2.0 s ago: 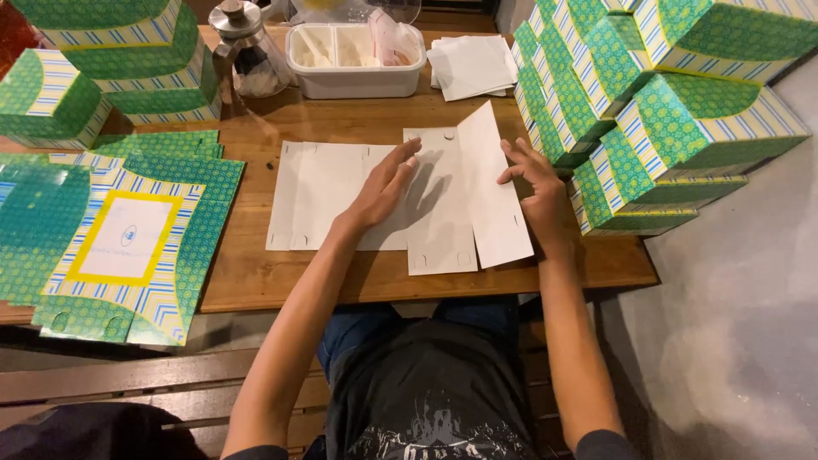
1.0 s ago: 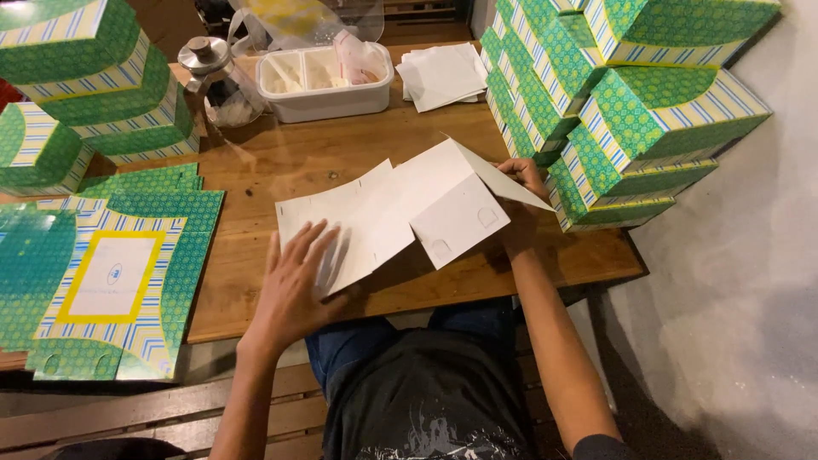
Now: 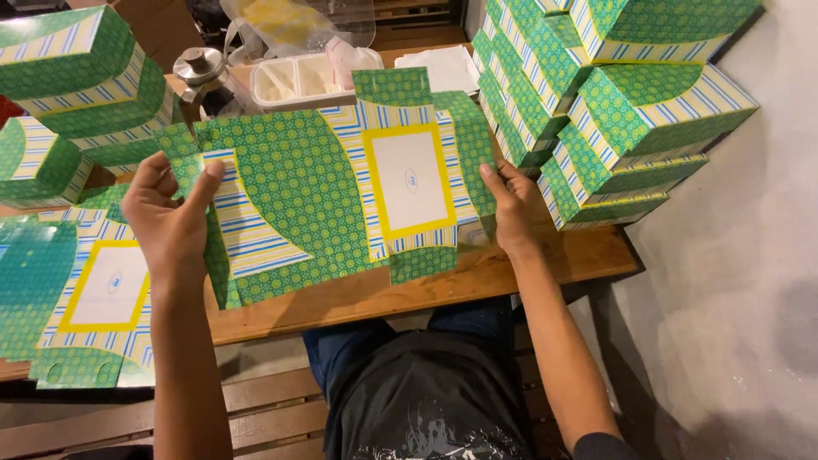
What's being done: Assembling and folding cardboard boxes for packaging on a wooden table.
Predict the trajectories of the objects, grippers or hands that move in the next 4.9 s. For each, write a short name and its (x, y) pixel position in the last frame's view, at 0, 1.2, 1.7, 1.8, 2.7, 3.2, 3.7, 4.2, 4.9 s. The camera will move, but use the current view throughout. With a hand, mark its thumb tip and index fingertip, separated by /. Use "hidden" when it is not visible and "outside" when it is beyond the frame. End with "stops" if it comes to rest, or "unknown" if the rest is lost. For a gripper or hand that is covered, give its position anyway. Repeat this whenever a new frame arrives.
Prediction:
green patterned cardboard box blank with white inside: (351, 189) (363, 212) (361, 216) stops
left hand: (217, 165)/(182, 160) (420, 212)/(411, 177) (427, 222)/(420, 189) (425, 219)/(419, 188) (419, 216)/(403, 182) (417, 215)/(401, 179) (417, 213)/(402, 180) (412, 211)/(404, 181) (409, 211)/(403, 180)
right hand: (484, 167)/(489, 186) (450, 196)/(460, 181) (462, 177)/(451, 178) (453, 185)/(444, 186) (436, 260)/(424, 230) (426, 262)/(423, 233) (419, 205)/(412, 179) (417, 201)/(412, 175) (421, 261)/(422, 230)

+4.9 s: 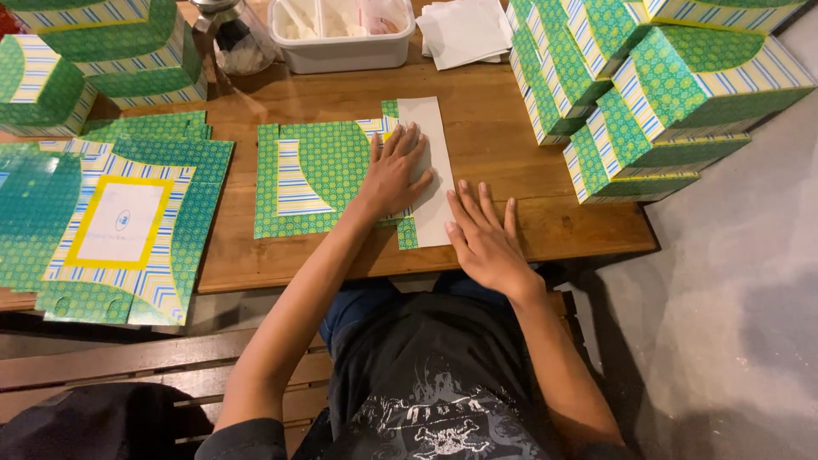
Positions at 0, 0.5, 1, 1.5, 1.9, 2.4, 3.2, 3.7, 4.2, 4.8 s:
left hand: (431, 172)/(426, 140) (432, 172)/(427, 140) (432, 172)/(427, 139) (430, 172)/(427, 140) (432, 174)/(427, 141) (431, 171)/(427, 141) (432, 167)/(403, 131) (433, 161)/(404, 123) (429, 148)/(405, 120) (438, 152)/(425, 97)
right hand: (446, 223)/(447, 192) (441, 168)/(439, 141) (442, 172)/(440, 142) (448, 230)/(447, 195) (444, 205)/(442, 177) (436, 152)/(436, 126) (444, 220)/(442, 188) (440, 218)/(442, 185) (433, 153)/(438, 124) (449, 135)/(451, 122)

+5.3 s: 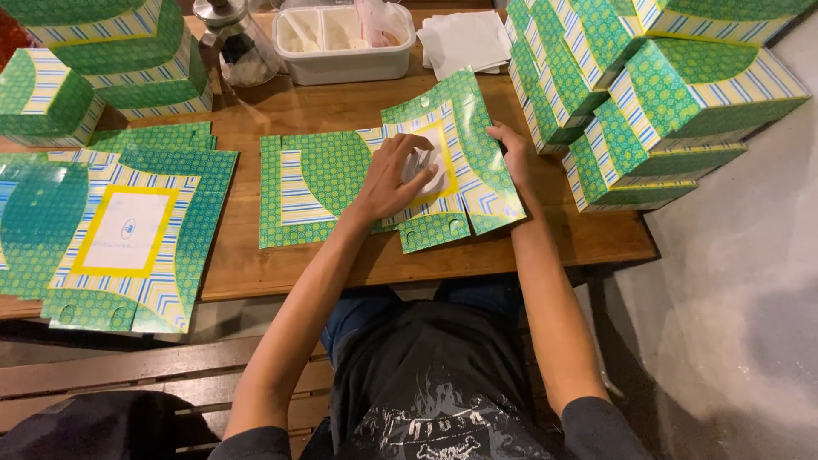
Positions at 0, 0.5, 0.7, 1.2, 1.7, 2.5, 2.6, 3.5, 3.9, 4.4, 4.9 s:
green patterned cardboard box blank with white inside: (383, 181) (387, 182) (400, 164) (389, 119) (384, 188) (374, 152) (374, 144) (374, 143) (370, 151) stops
left hand: (436, 170)/(432, 151) (436, 187)/(430, 156) (436, 175)/(427, 149) (422, 149)/(416, 123) (350, 105)/(354, 87) (324, 89)/(320, 70) (326, 75)/(320, 49) (429, 247)/(404, 196) (431, 248)/(408, 203) (431, 248)/(408, 204) (433, 274)/(402, 192)
right hand: (474, 124)/(470, 118) (472, 123)/(469, 107) (498, 88)/(480, 82) (459, 159)/(429, 157) (392, 306)/(369, 295) (403, 263)/(377, 238) (395, 251)/(376, 225) (453, 239)/(470, 207) (482, 250)/(480, 228) (468, 246)/(470, 217) (418, 258)/(415, 220)

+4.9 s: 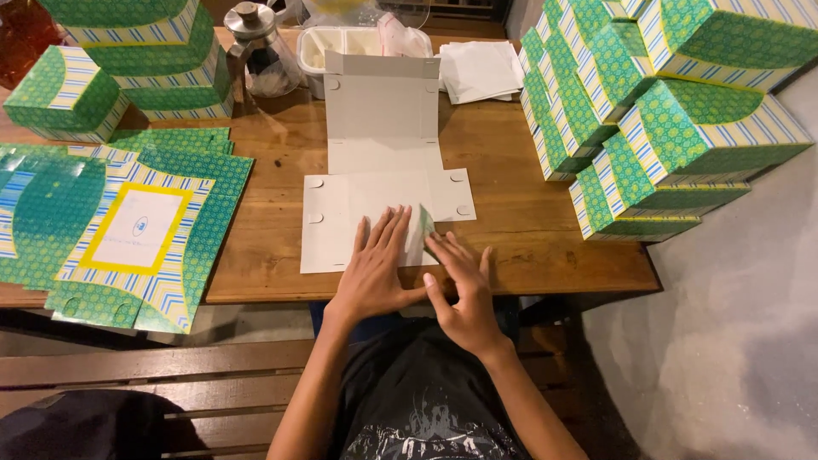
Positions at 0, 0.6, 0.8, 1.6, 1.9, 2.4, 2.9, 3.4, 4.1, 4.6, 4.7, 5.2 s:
left hand: (438, 291)/(413, 209) (442, 291)/(426, 232) (444, 289)/(434, 231) (430, 265)/(437, 230) stops
right hand: (425, 274)/(424, 236) (433, 288)/(426, 261) (438, 285)/(433, 261) (431, 253)/(439, 220) (426, 230)/(439, 201) (434, 279)/(443, 242) (431, 283)/(440, 247) (426, 228)/(435, 202) (435, 290)/(442, 249) (447, 305)/(452, 262) (445, 302)/(448, 262) (432, 253)/(437, 221)

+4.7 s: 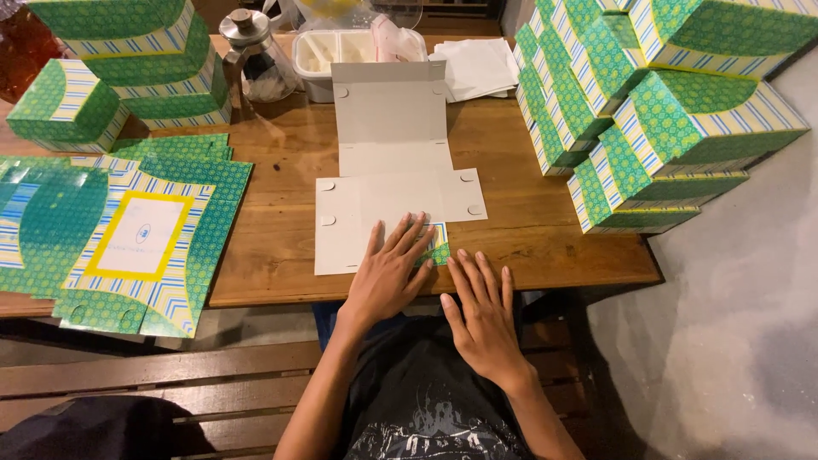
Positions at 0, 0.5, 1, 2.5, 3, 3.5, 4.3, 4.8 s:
green patterned cardboard box blank with white inside: (396, 169) (396, 167) (395, 166) (397, 168) (400, 168) (401, 169) (404, 167) (417, 165)
left hand: (432, 264)/(434, 225) (431, 263)/(440, 227) (433, 262)/(437, 229) (372, 276)/(327, 227) (417, 290)/(399, 251) (412, 243)/(382, 209) (405, 306)/(377, 258) (398, 257)/(370, 228)
right hand: (445, 299)/(447, 258) (431, 250)/(436, 218) (432, 258)/(434, 232) (399, 255)/(407, 220) (391, 272)/(401, 226) (400, 270)/(398, 227) stops

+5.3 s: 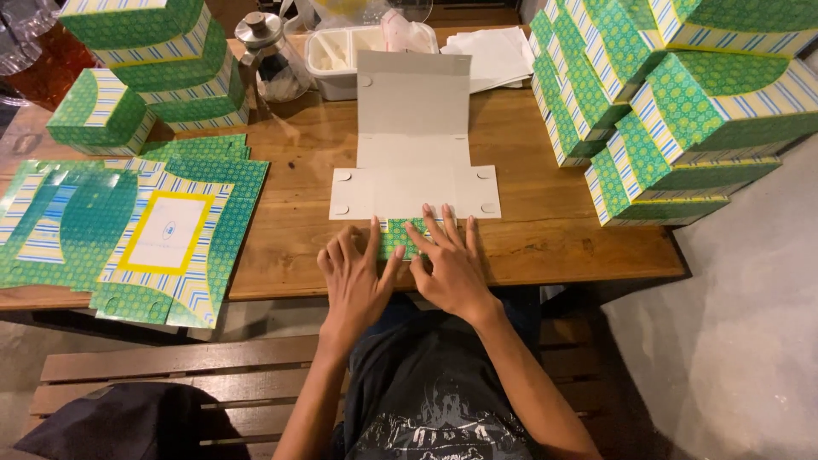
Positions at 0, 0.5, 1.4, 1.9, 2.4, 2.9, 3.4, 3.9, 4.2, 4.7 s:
green patterned cardboard box blank with white inside: (414, 162) (384, 169) (389, 167) (388, 166) (411, 180) stops
left hand: (404, 252)/(376, 223) (406, 294)/(391, 257) (427, 305)/(398, 261) (390, 256)/(396, 228) (376, 277)/(398, 230) (377, 280)/(365, 234) (362, 235)/(338, 226) (361, 224)/(336, 215) (416, 233)/(372, 201) (459, 246)/(404, 197)
right hand: (413, 259)/(404, 226) (405, 251)/(404, 218) (405, 251)/(407, 216) (405, 246)/(406, 215) (461, 260)/(433, 217) (483, 232)/(494, 221) (479, 225)/(491, 207) (466, 221)/(484, 204) (469, 227)/(486, 208) (446, 251)/(442, 213)

